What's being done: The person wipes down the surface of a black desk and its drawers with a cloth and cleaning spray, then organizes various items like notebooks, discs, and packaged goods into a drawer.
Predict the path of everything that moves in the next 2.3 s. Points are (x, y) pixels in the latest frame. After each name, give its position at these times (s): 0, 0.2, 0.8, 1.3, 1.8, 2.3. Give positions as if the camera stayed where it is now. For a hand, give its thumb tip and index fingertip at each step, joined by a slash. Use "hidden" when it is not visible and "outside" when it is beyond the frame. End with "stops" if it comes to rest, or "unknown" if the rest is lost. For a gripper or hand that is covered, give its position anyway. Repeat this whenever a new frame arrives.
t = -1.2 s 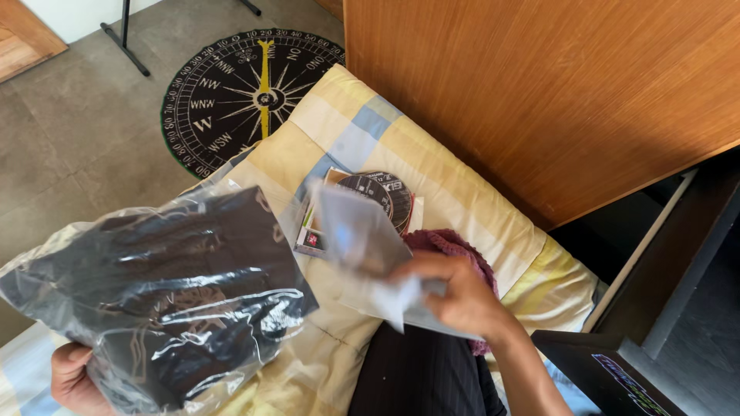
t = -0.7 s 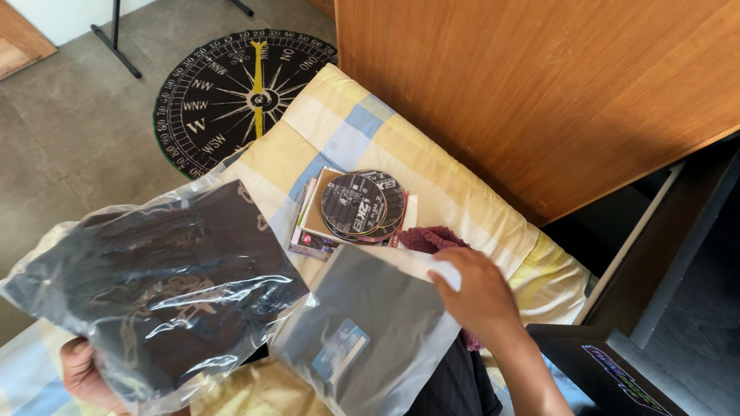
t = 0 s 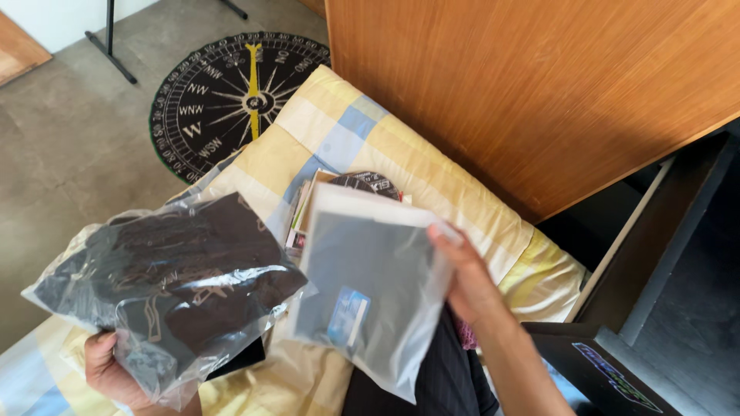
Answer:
black garment in clear plastic bag: (173, 289) (201, 278) (230, 231) (554, 134) (615, 163) outside
frosted pouch with dark item and blue label: (370, 289) (370, 284) (637, 263) outside outside outside
left hand: (110, 337)/(119, 299) (147, 316)/(154, 282) (165, 267)/(179, 230) (452, 110)/(509, 70) (547, 136)/(585, 98) outside
right hand: (438, 233)/(432, 226) (406, 251)/(404, 237) (654, 248)/(659, 230) outside outside outside

